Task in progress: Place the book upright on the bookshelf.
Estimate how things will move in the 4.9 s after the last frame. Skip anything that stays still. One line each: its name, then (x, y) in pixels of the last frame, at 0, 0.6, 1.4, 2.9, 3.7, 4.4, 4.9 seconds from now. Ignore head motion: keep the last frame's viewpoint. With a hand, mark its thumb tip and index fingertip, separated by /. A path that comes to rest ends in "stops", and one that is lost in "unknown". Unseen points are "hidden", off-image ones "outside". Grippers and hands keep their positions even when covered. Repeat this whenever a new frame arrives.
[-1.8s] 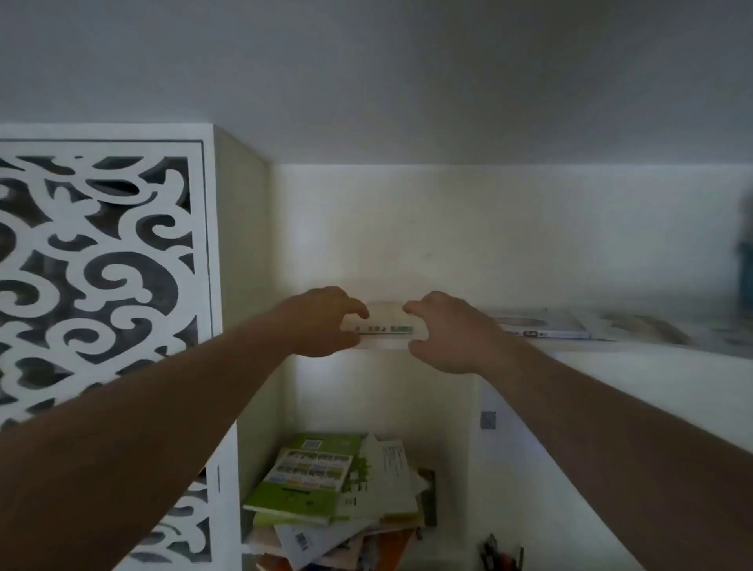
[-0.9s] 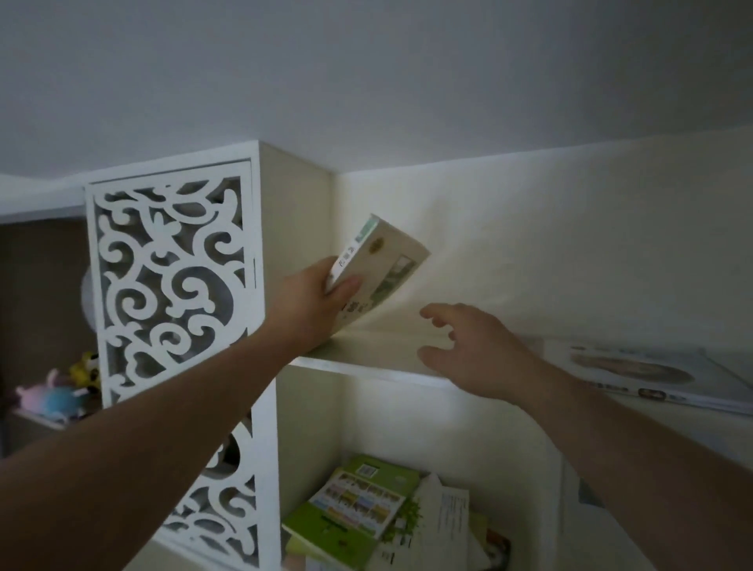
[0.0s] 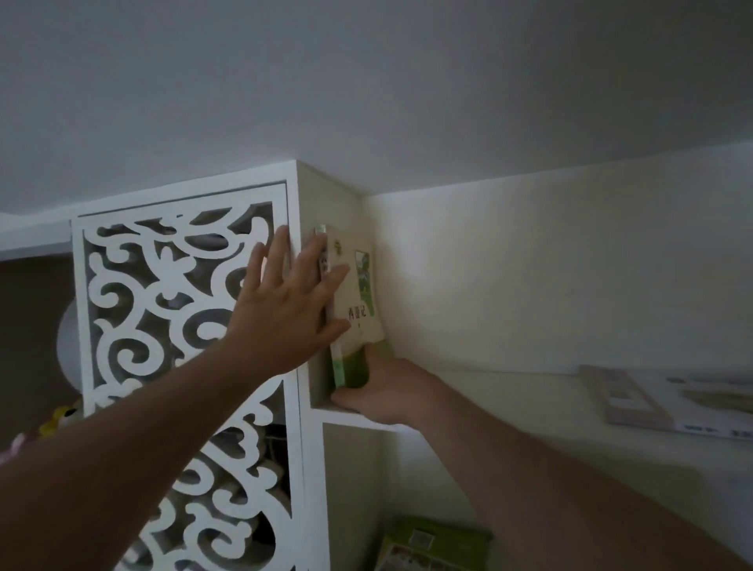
white and pink tongue diagnosis book: (682, 403) (682, 403) (578, 420) (361, 296) (402, 351) (431, 390) (431, 390)
white magazine with child and dog cover: outside outside outside hidden outside (662, 293) (578, 298)
left hand: (347, 319)/(335, 265) (567, 392)/(571, 348) (578, 466)/(614, 400) (338, 342)/(344, 300) outside (557, 281)/(580, 280) (474, 282)/(489, 277)
right hand: (325, 396)/(352, 354) (677, 401)/(679, 396) (633, 456)/(633, 419) (336, 385)/(360, 290) outside (713, 368)/(705, 308) (594, 394)/(604, 301)

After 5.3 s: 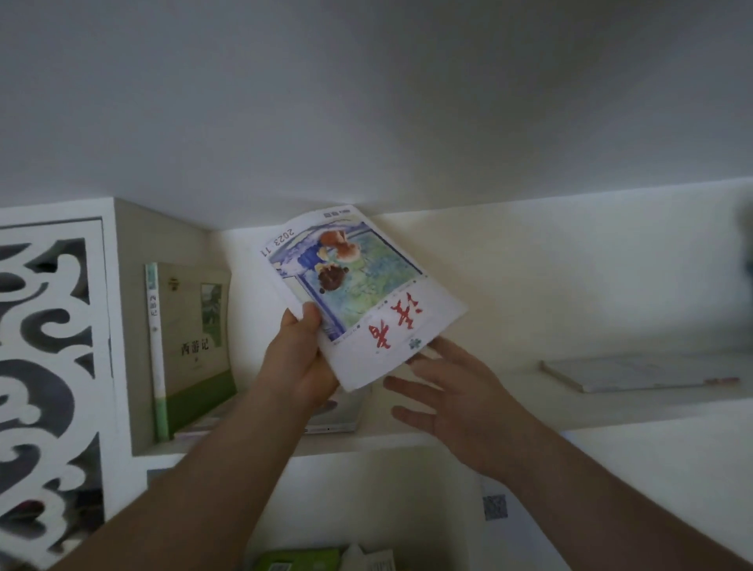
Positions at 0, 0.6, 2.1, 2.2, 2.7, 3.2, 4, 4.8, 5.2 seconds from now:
cream and green paperback: (191, 347) (191, 347) (195, 330) (202, 333) (284, 325) (166, 272) (172, 341) stops
white and pink tongue diagnosis book: (324, 418) (324, 418) (324, 418) (324, 418) (324, 418) (324, 418) (391, 398) (227, 296) (218, 298)
white magazine with child and dog cover: (359, 294) (430, 408) outside outside (107, 285) (50, 298) (60, 356) stops
left hand: (325, 306)/(334, 291) (339, 335)/(335, 337) outside outside (152, 320)/(160, 275) (166, 338)/(173, 252) (344, 432)/(349, 393) (217, 349)/(182, 278) (213, 368)/(229, 343)
right hand: (404, 366)/(407, 330) (513, 375)/(500, 358) (125, 378)/(180, 316) (153, 376)/(195, 319) (229, 364)/(257, 346) (171, 368)/(188, 340) (351, 372)/(374, 362) (198, 423)/(218, 352) (193, 441)/(226, 398)

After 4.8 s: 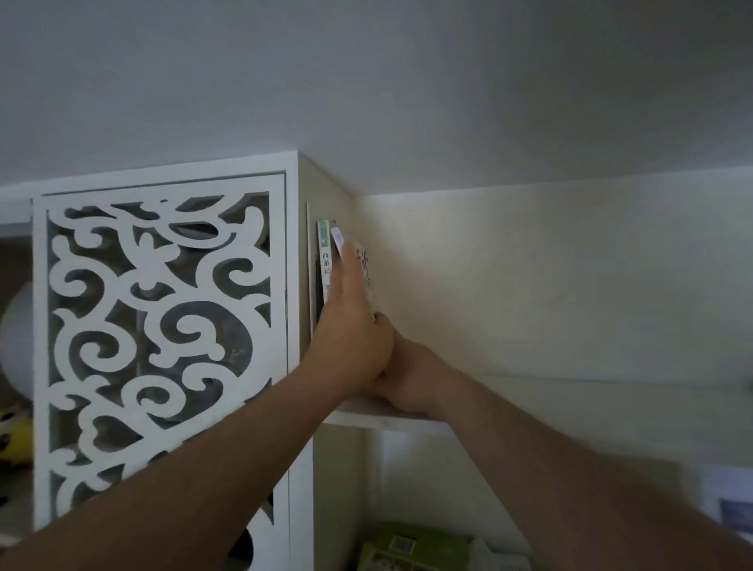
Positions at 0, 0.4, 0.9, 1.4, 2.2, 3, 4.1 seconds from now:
white and pink tongue diagnosis book: (356, 265) (352, 266) (349, 295) stops
white book with red deer: outside outside outside outside (548, 330) (366, 308) (371, 318)
green idiom storybook: (412, 551) (412, 551) (412, 551) (412, 551) (412, 551) (412, 551) outside
left hand: (380, 313)/(355, 236) (370, 332)/(381, 309) outside outside (545, 346)/(542, 319) (354, 355)/(345, 305) outside
right hand: (353, 385)/(366, 318) (357, 402)/(375, 364) outside outside (555, 353)/(562, 325) (353, 328)/(367, 300) outside

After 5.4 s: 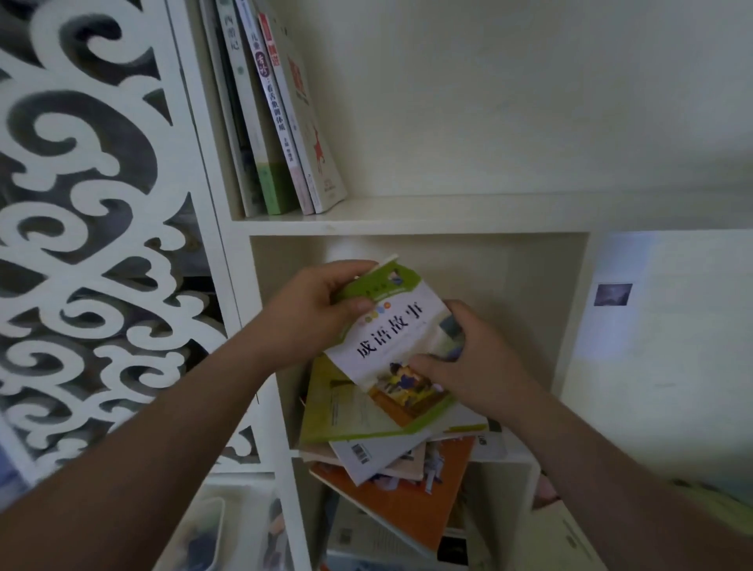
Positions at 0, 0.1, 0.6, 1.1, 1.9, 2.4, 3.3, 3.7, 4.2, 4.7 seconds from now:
cream and green paperback: (256, 112) (256, 112) (256, 112) (256, 112) (256, 112) (256, 112) (256, 112) (256, 112) (253, 110) (340, 89)
white and pink tongue diagnosis book: (277, 108) (277, 108) (277, 108) (277, 108) (277, 108) (277, 108) (277, 108) (277, 108) (282, 122) (367, 76)
white book with red deer: (307, 118) (307, 118) (307, 118) (307, 118) (307, 118) (307, 118) (307, 118) (307, 118) (288, 103) (375, 27)
green idiom storybook: (394, 344) (408, 337) (490, 310) (457, 294) (305, 101) (315, 115) (315, 115) (315, 115) (292, 63) hidden
green-spined magazine with couple on cover: (359, 412) (359, 412) (396, 387) (420, 405) (420, 405) (390, 387) (398, 360) (327, 332) (3, 197) (120, 7)
left hand: (365, 301)/(391, 274) (382, 307)/(410, 285) (391, 432)/(389, 385) (410, 367)/(410, 319) (337, 250)/(338, 216) (383, 422)/(375, 363) (307, 345)/(338, 362) (286, 348)/(298, 312) (10, 226)/outside (110, 67)/(91, 22)
right hand: (409, 357)/(421, 315) (428, 344)/(439, 329) (498, 332)/(511, 319) (469, 325)/(483, 299) (313, 142)/(314, 103) (342, 225)/(317, 190) (457, 330)/(471, 293) (405, 255)/(409, 224) (241, 162)/(298, 54) (342, 148)/(383, 23)

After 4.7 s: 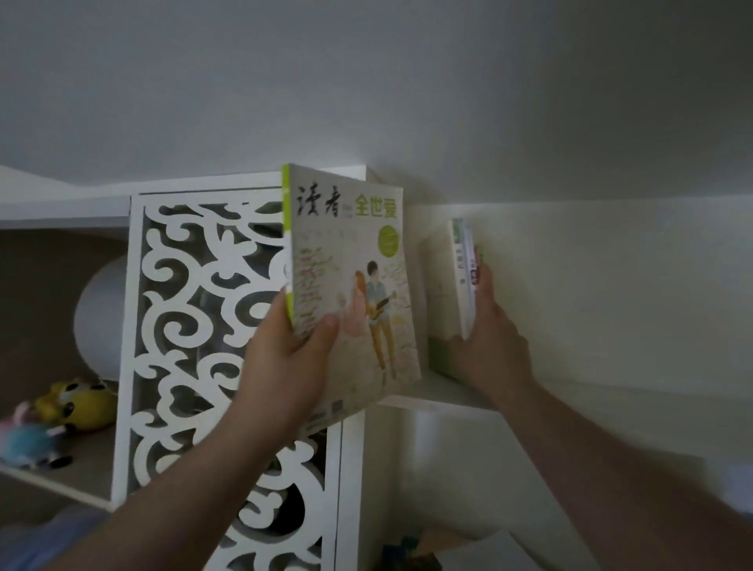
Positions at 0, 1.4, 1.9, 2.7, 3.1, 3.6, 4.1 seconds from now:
cream and green paperback: (449, 297) (398, 295) (398, 297) (398, 297) (398, 297) (402, 288) (405, 278)
white and pink tongue diagnosis book: (468, 283) (409, 295) (410, 299) (410, 299) (410, 299) (413, 275) (415, 251)
white book with red deer: (479, 259) (413, 273) (420, 314) (420, 314) (420, 314) hidden hidden
green idiom storybook: hidden (419, 269) (432, 317) (432, 317) (432, 317) hidden hidden
green-spined magazine with couple on cover: (351, 294) (375, 294) (366, 297) stops
white and black book with yellow lamp: (488, 556) (488, 556) outside outside outside (391, 386) (320, 283)
left hand: (327, 310)/(326, 288) (388, 344)/(365, 258) outside outside/(457, 570) outside (378, 430)/(364, 389) (304, 309)/(294, 282)
right hand: (447, 339)/(487, 264) (380, 354)/(420, 274) outside (533, 570)/(538, 536) outside/(539, 539) (519, 336)/(509, 322) (400, 331)/(429, 255)

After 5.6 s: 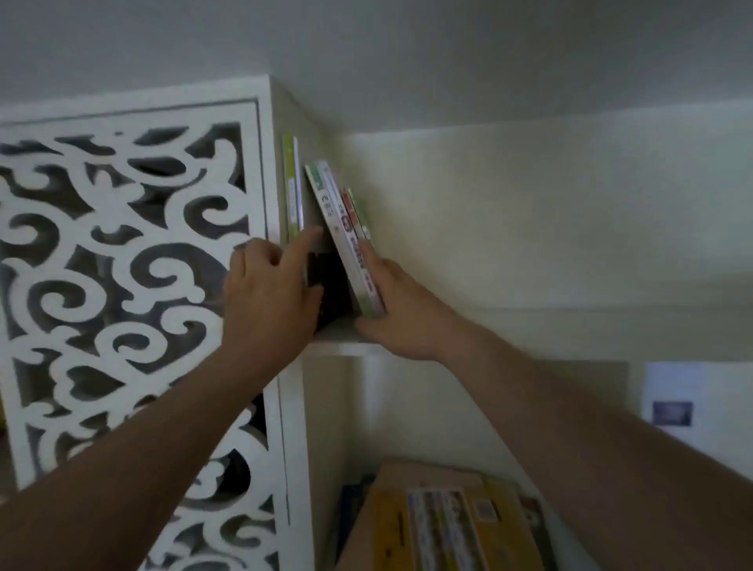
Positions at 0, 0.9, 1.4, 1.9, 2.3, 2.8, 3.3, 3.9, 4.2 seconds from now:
white book with red deer: (354, 220) (371, 254) stops
green idiom storybook: (362, 220) (380, 254) stops
yellow idiom storybook: (453, 530) (466, 512) (465, 448) (426, 495) (451, 486) (397, 242) (379, 254) (389, 269) (389, 269)
peach salad cookbook: (394, 483) (394, 483) (394, 483) (394, 483) (394, 483) (394, 483) (420, 534) (418, 501) (419, 512)
left hand: (315, 289)/(308, 231) (423, 500)/(433, 516) (378, 488)/(394, 481) (393, 513)/(397, 472) (410, 522)/(432, 483) (403, 284)/(420, 269) (432, 533)/(446, 505) (402, 524)/(408, 499) (372, 509)/(389, 489)
right hand: (358, 317)/(358, 234) (494, 505)/(500, 468) (499, 481)/(490, 473) (484, 535)/(476, 501) (473, 530)/(474, 473) (405, 303)/(410, 255) (386, 285)/(383, 265) (485, 553)/(483, 525) (473, 512)/(491, 472)

